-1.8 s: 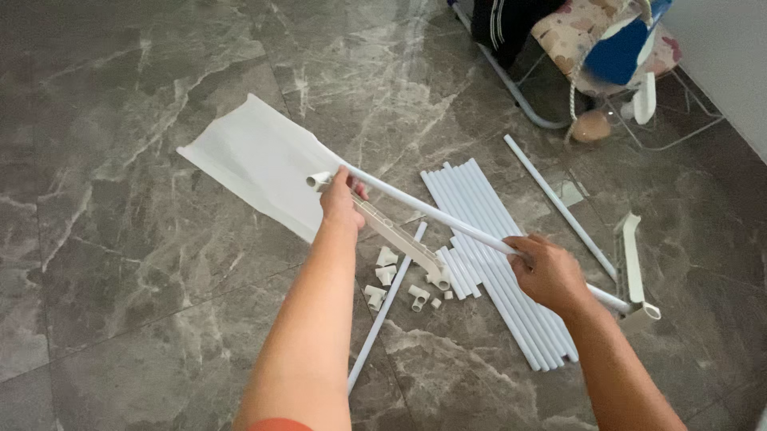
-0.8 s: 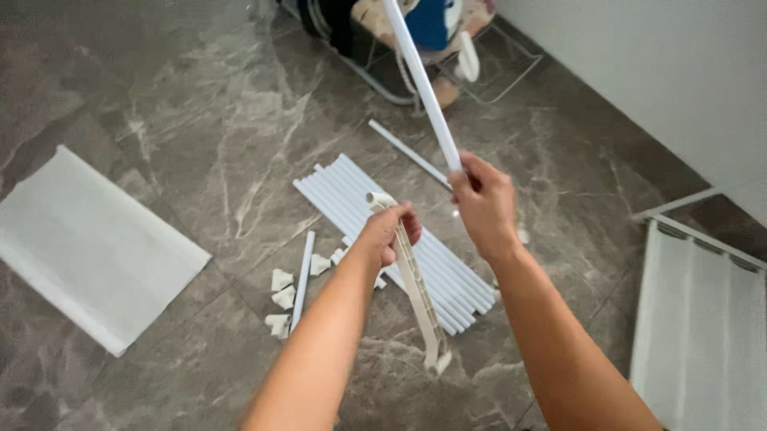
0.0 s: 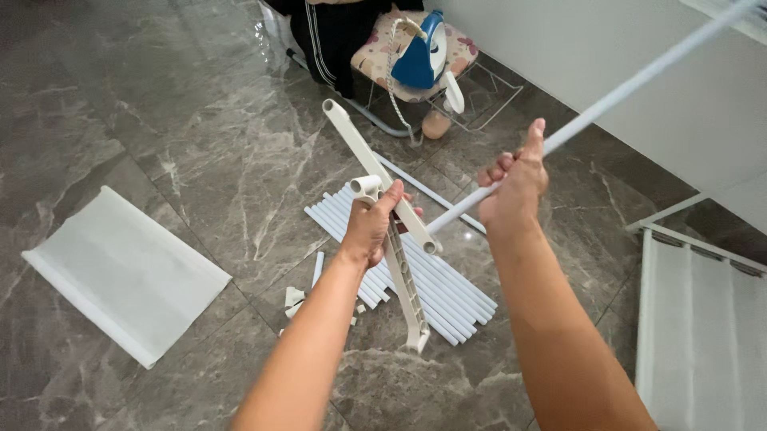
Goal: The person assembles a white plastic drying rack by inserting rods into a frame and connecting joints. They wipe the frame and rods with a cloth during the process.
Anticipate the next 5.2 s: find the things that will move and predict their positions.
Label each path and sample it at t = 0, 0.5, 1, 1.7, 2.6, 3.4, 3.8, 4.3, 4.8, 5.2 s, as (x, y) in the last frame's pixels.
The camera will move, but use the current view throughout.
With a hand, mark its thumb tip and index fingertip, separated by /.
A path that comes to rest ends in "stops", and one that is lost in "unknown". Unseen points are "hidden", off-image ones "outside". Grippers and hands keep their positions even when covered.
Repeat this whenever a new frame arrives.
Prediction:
cream plastic side bracket with connector: (398, 266) (347, 265) (370, 270) (379, 264) (378, 265) (377, 255) (373, 259) (278, 257) (246, 300) (252, 307)
cream plastic side bracket: (379, 175) (314, 194) (347, 215) (355, 215) (353, 216) (352, 201) (426, 212) (313, 225) (274, 257) (258, 282)
long pale blue rod: (587, 117) (459, 142) (428, 229) (406, 235) stops
long pale blue rod: (434, 195) (434, 195) (434, 195) (434, 195) (420, 222) (411, 230) stops
left hand: (398, 183)/(405, 195) (326, 195)/(331, 204) (357, 215)/(360, 221) (365, 217)/(369, 225) (365, 219)/(367, 226) (361, 209)/(364, 215) (347, 212)/(348, 225) (246, 221)/(238, 222) (213, 271)/(217, 271) (232, 285)/(226, 287)
right hand: (545, 121)/(523, 157) (480, 186)/(474, 198) (451, 260)/(452, 252) (446, 256)/(440, 252) (473, 268)/(463, 258) (376, 239)/(376, 224) (442, 236)/(450, 229) (343, 251)/(344, 244) (285, 281)/(284, 268) (278, 316)/(283, 296)

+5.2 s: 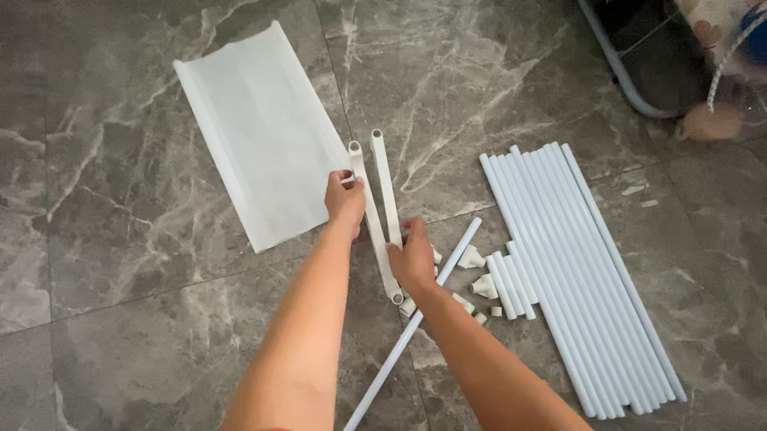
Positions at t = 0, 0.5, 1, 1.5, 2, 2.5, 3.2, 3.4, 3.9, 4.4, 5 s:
cream plastic side bracket with connector: (374, 225) (383, 227) (379, 210) (379, 210) (379, 210) (379, 210) (379, 210) (379, 210) (379, 210) hidden hidden
long pale blue rod: (411, 326) (411, 326) (411, 326) (411, 331) (483, 249) (661, 254) (611, 259) (612, 256) hidden hidden hidden
left hand: (360, 180)/(351, 176) (375, 201)/(361, 182) (371, 212)/(369, 208) (417, 238)/(417, 234) (487, 209)/(488, 218) (550, 232)/(525, 206) (509, 243)/(497, 221) (521, 244)/(511, 220) outside outside outside
right hand: (390, 245)/(405, 226) (392, 248)/(410, 239) (443, 254)/(451, 250) (431, 261)/(457, 253) (516, 215)/(525, 197) (635, 288)/(639, 267) (615, 292)/(612, 273) (609, 293)/(612, 270) outside outside unknown

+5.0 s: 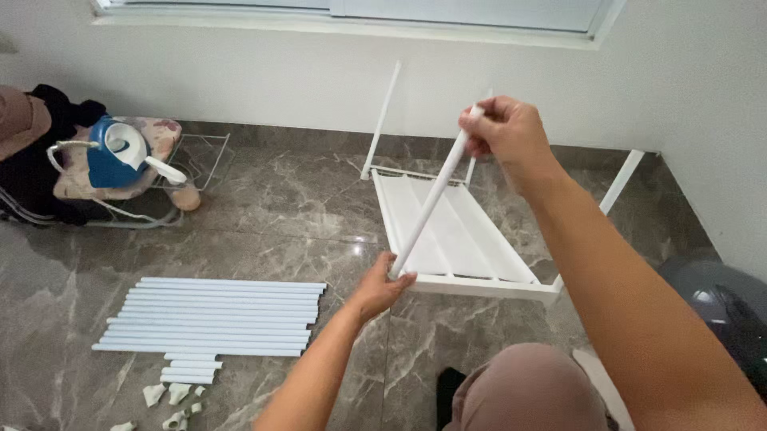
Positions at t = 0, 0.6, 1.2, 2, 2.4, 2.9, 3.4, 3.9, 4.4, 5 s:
white fabric rack shelf: (453, 233) (464, 231) (464, 230) (467, 228) (469, 232) (419, 225) (399, 223) (346, 213) (320, 210) (300, 208)
short white rod: (435, 194) (423, 133) (400, 122) (405, 105) (408, 120) (467, 89) (527, 110) (465, 110) (433, 112) (397, 132)
short white rod: (609, 201) (609, 201) (609, 201) (609, 201) (609, 201) (609, 201) (609, 201) (468, 110) (435, 111) (345, 132)
left hand: (416, 275)/(398, 258) (413, 233)/(405, 235) (391, 226)/(385, 215) (392, 215)/(387, 214) (398, 221)/(390, 216) (352, 225)/(348, 229) (310, 195)/(291, 207) (401, 201)/(373, 215) (381, 207)/(345, 215) (311, 217)/(290, 216)
right hand: (466, 118)/(465, 120) (398, 134)/(399, 155) (376, 144)/(371, 166) (386, 119)/(382, 147) (379, 130)/(384, 155) (451, 114)/(452, 135) (518, 158)/(523, 165) (445, 138)/(442, 149) (406, 135)/(415, 152) (366, 145)/(370, 172)

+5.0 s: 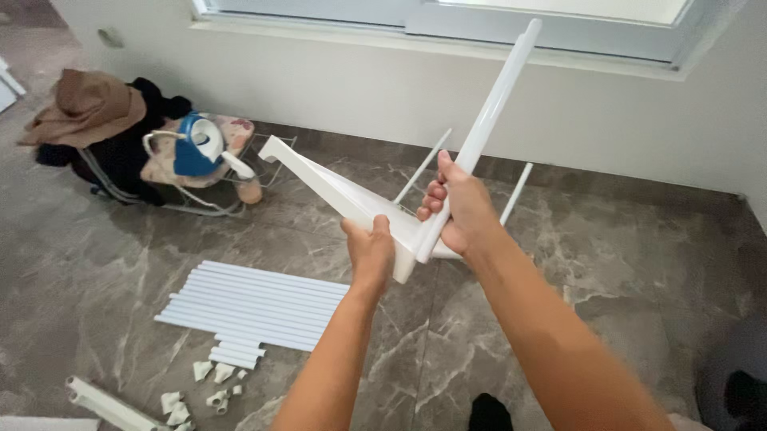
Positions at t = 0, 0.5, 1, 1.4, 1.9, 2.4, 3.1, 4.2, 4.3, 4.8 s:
white fabric rack shelf: (366, 210) (353, 217) (351, 210) (378, 232) (426, 247) (426, 242) (420, 244) stops
short white rod: (476, 144) (451, 139) (439, 142) (386, 147) (305, 221) (290, 248) (294, 271) (279, 279) stops
short white rod: (470, 138) (412, 136) (403, 143) (360, 151) (298, 209) (287, 237) (294, 263) (285, 274) stops
left hand: (380, 218)/(360, 216) (366, 228)/(352, 224) (358, 229)/(346, 224) (363, 271)/(358, 262) (411, 332)/(413, 332) (426, 331)/(431, 328) (291, 298)/(292, 295) (308, 287)/(310, 283) (320, 279)/(322, 275) (389, 239)/(394, 240)
right hand: (442, 154)/(443, 180) (419, 159)/(428, 187) (405, 168)/(413, 190) (372, 169)/(391, 178) (324, 246)/(334, 233) (314, 266)/(318, 254) (314, 283)/(317, 271) (348, 261)/(344, 261) (368, 249)/(364, 249) (522, 199)/(542, 193)

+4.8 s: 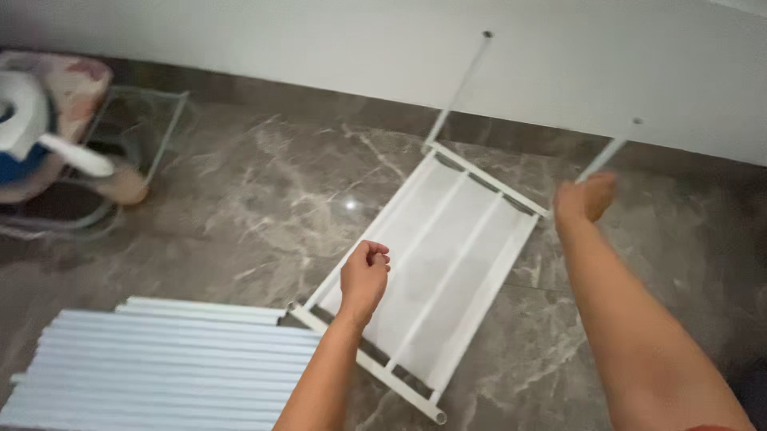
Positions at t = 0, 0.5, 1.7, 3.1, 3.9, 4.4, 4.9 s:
white fabric rack shelf: (429, 273) (461, 276) outside outside (487, 313) (494, 303) (414, 302)
short white rod: (596, 165) (637, 171) hidden (702, 244) hidden outside outside
short white rod: (459, 89) (459, 89) (459, 89) (459, 89) (459, 89) (602, 76) (533, 82)
left hand: (378, 256)/(386, 254) (456, 265)/(456, 264) (545, 338)/(559, 327) (386, 283)/(440, 310) (323, 282)/(371, 307) (279, 245)/(290, 269) (522, 280)/(482, 259)
right hand: (562, 182)/(592, 174) (632, 140)/(628, 153) outside (480, 152)/(492, 247) (591, 102)/(583, 169) (668, 164)/(672, 149) (618, 171)/(589, 172)

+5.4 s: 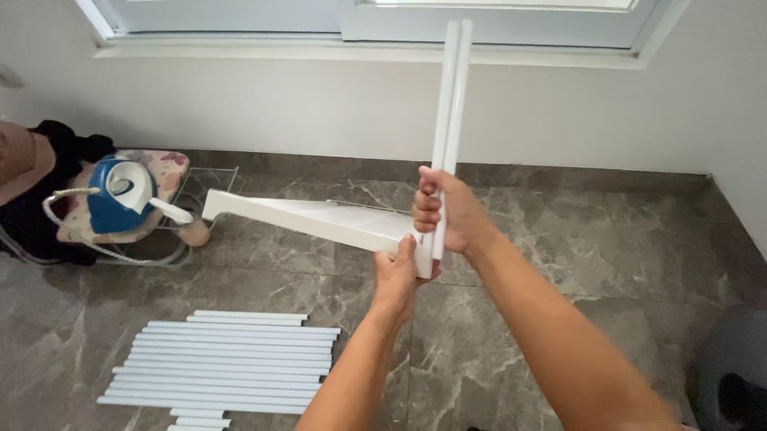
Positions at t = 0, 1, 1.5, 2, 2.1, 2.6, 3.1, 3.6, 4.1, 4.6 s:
white fabric rack shelf: (330, 223) (353, 227) (347, 238) (421, 245) (426, 246) (444, 255) (453, 254) stops
short white rod: (452, 141) (498, 113) (382, 182) (368, 207) (365, 211) (330, 232) (266, 269) (247, 299) (240, 303) (240, 303)
short white rod: (441, 132) (482, 102) (386, 179) (371, 204) (368, 209) (332, 228) (266, 264) (250, 294) (244, 297) (244, 297)
left hand: (408, 234)/(420, 244) (356, 272)/(352, 270) (328, 289)/(309, 283) (345, 287)/(339, 280) (348, 290)/(342, 279) (349, 297)/(351, 287) (279, 332)/(289, 321) (259, 325)/(249, 305) (268, 323)/(260, 306) (273, 321)/(264, 303)
right hand: (424, 169)/(435, 190) (458, 136)/(463, 148) (403, 226)/(411, 224) (394, 234)/(404, 230) (390, 236)/(401, 228) (360, 254)/(368, 247) (297, 284)/(299, 270) (278, 309)/(280, 293) (284, 315)/(281, 297) (285, 306)/(281, 290)

